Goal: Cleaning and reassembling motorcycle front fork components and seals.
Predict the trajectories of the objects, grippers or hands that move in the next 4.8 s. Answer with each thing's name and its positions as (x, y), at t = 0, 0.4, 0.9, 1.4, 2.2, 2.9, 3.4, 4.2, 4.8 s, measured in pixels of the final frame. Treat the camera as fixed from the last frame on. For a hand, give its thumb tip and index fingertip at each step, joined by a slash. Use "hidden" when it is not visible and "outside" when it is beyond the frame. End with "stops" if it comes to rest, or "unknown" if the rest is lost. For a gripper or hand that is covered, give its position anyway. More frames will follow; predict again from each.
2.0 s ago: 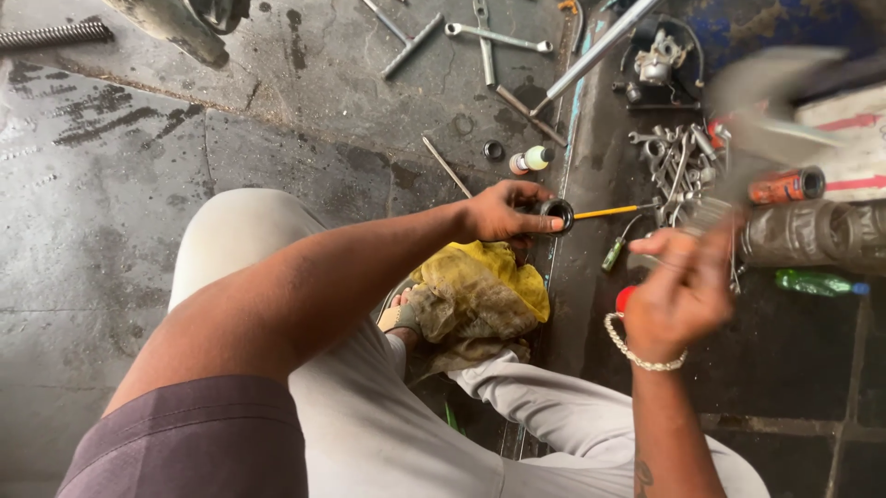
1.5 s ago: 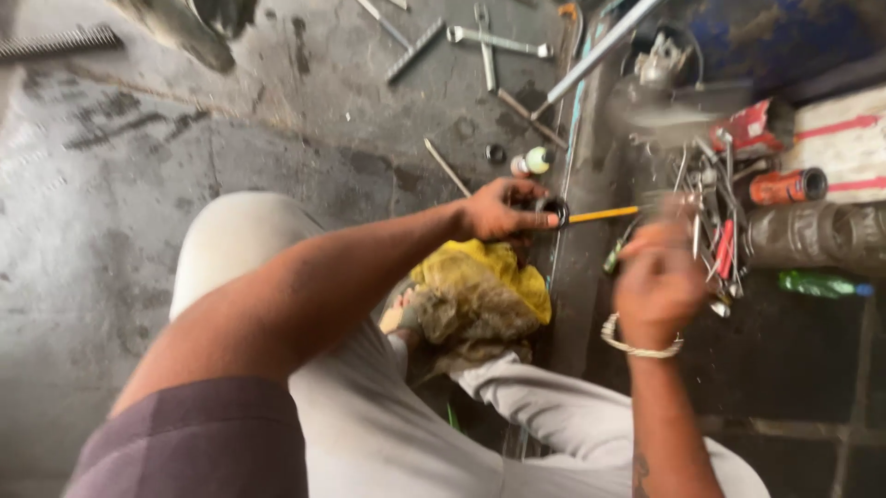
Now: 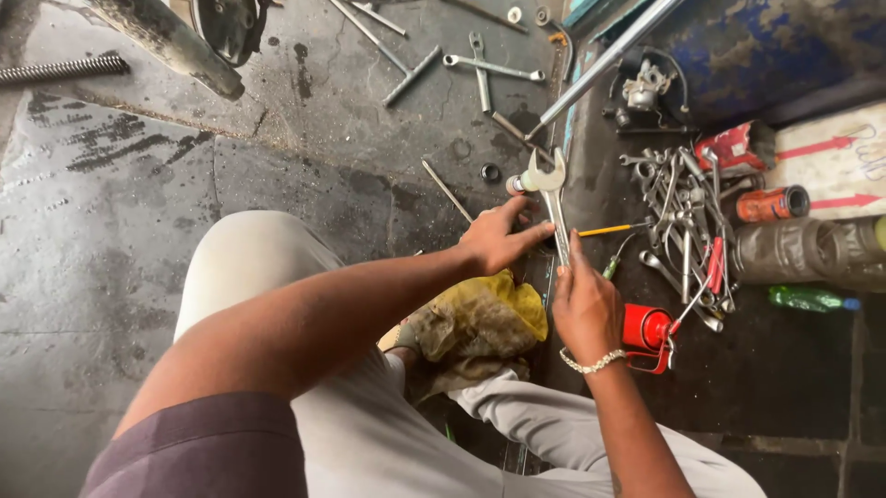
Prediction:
large open-ended steel wrench: (561, 235) (560, 218) (573, 221) (573, 237) (576, 232) (604, 222) (579, 230) (614, 230) (712, 212)
left hand: (549, 230)/(531, 210) (537, 254)/(538, 206) (548, 268)/(545, 216) (559, 229)/(544, 207) (559, 228)/(541, 214) (556, 225)/(553, 207) (558, 228)/(558, 213) (550, 236)/(545, 225) (548, 228)/(542, 222)
right hand: (563, 271)/(574, 231) (566, 254)/(577, 215) (575, 258)/(584, 227) (577, 276)/(585, 232) (583, 267)/(588, 222) (598, 266)/(602, 241) (588, 263)/(593, 230) (598, 268)/(620, 228) (666, 256)/(661, 251)

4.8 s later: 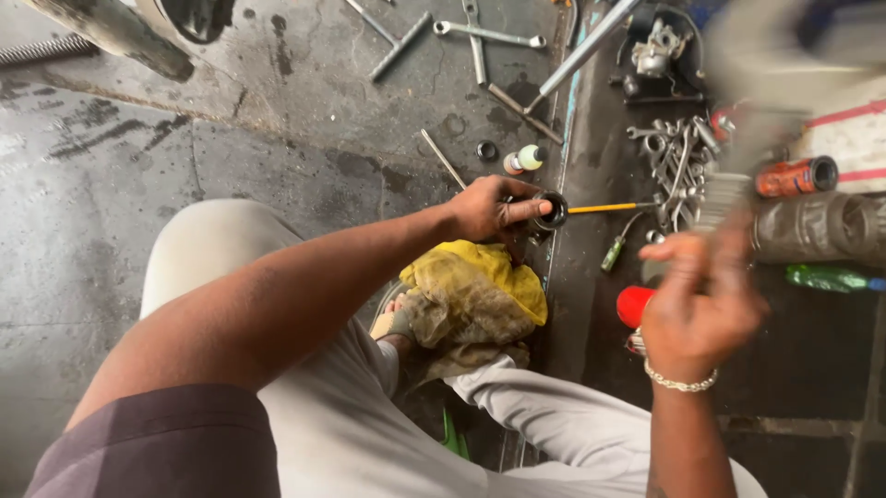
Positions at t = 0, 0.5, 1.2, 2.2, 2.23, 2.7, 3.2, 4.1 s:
large open-ended steel wrench: (727, 194) (565, 188) (647, 266) (632, 259) stops
dark motorcycle fork outer tube: (548, 212) (543, 209) (538, 181) (528, 183) (530, 183) (538, 194) (536, 191) (555, 197)
long yellow screwdriver with green handle: (583, 209) (583, 209) (583, 209) (631, 277) (633, 280) (651, 287) (641, 282) (651, 285)
left hand: (547, 210)/(542, 203) (548, 241)/(538, 187) (545, 214)/(552, 167) (549, 218)/(538, 186) (550, 219)/(536, 189) (555, 234)/(542, 196) (549, 232)/(550, 197) (548, 232)/(556, 188)
right hand: (674, 242)/(668, 236) (562, 231)/(574, 197) (633, 252)/(652, 250) (645, 290)/(651, 273) (645, 293)/(651, 279) (654, 301)/(663, 295) (643, 296)/(650, 292) (646, 296)/(666, 314)

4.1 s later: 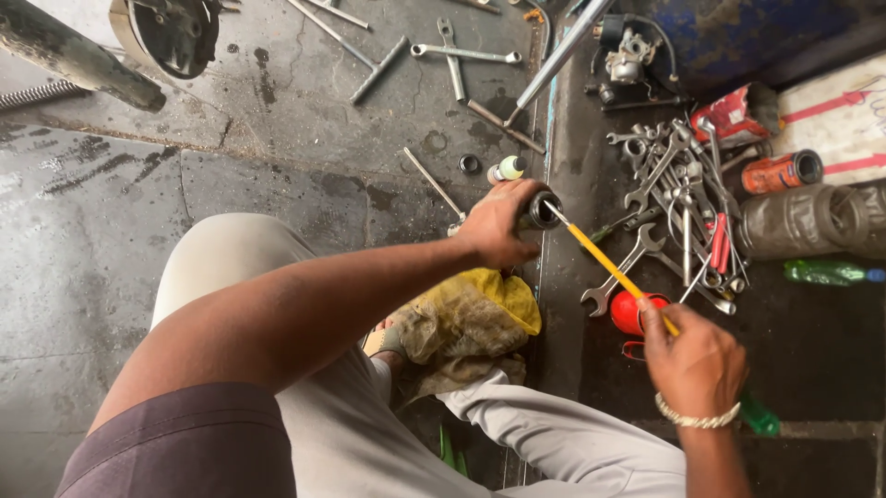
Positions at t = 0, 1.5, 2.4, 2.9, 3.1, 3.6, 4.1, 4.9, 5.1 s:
dark motorcycle fork outer tube: (543, 209) (526, 221) (525, 214) (529, 189) (530, 195) (528, 202) (541, 208) (538, 217) (538, 216)
long yellow screwdriver with green handle: (637, 293) (599, 273) (608, 245) (597, 231) stops
left hand: (538, 244)/(544, 200) (517, 260)/(533, 223) (531, 250)/(532, 201) (530, 223)/(534, 177) (527, 230)/(539, 180) (516, 241)/(537, 196) (535, 248)/(540, 202) (540, 257)/(541, 208) (542, 253)/(544, 202)
right hand: (641, 302)/(663, 319) (613, 277)/(630, 293) (595, 258)/(614, 242) (470, 309)/(473, 298) (480, 276)/(488, 258) (534, 259)/(538, 262) (570, 207)/(564, 214) (557, 214)/(556, 201) (547, 215)/(554, 201)

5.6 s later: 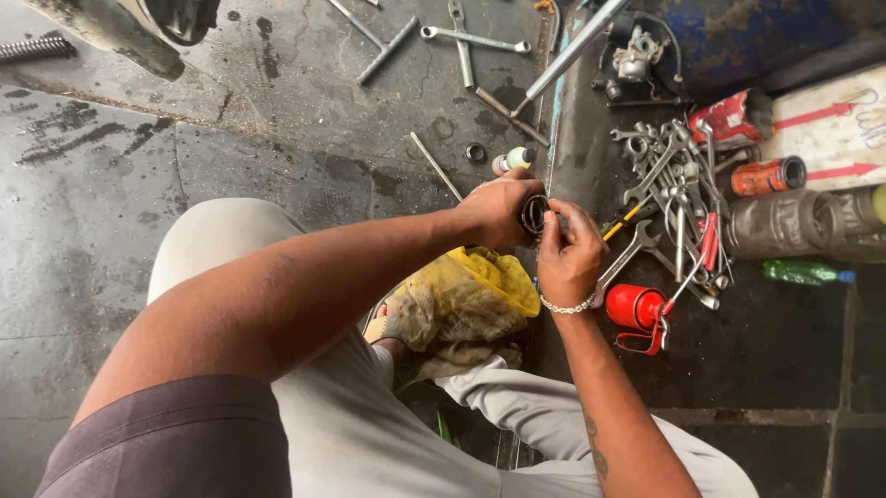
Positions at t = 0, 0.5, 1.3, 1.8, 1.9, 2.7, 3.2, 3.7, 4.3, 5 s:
dark motorcycle fork outer tube: (534, 213) (536, 210) (535, 207) (537, 209) (537, 210) (537, 209) (539, 202) (534, 204) (537, 184) (534, 218)
thin wire retaining ring: (537, 212) (538, 207) (538, 206) (541, 206) (540, 207) (540, 205) (545, 201) (540, 204) (541, 182) (537, 213)
left hand: (536, 247)/(540, 203) (534, 232)/(538, 198) (538, 232)/(537, 193) (536, 226)/(538, 197) (536, 227)/(538, 195) (536, 232)/(535, 194) (530, 218)/(545, 199) (532, 201)/(542, 196) (545, 197)/(544, 159) (537, 195)/(545, 196)
right hand: (549, 212)/(554, 200) (528, 220)/(544, 207) (535, 224)/(540, 217) (533, 220)/(539, 221) (536, 218)/(539, 218) (540, 219)/(542, 225) (540, 215)/(541, 219) (526, 217)/(544, 198) (550, 203)/(561, 187) (556, 205)/(540, 196)

